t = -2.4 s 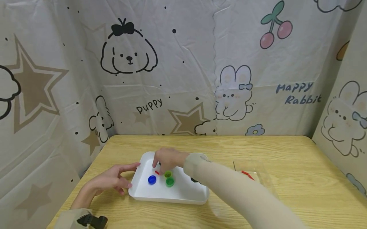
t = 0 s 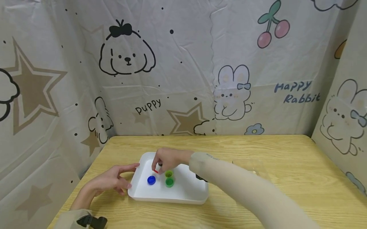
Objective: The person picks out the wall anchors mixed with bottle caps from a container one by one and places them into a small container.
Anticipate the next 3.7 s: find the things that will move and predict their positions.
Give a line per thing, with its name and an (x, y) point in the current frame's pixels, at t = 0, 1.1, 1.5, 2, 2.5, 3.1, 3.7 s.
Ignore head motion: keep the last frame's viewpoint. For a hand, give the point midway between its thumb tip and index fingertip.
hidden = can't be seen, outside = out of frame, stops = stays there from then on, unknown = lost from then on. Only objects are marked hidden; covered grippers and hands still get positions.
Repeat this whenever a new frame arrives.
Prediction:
red plastic wall anchor: (156, 171) (174, 173) (183, 173) (196, 171) (215, 173) (237, 173) (249, 176)
right hand: (156, 171) (174, 173) (183, 172) (195, 171) (214, 172) (234, 173) (246, 176)

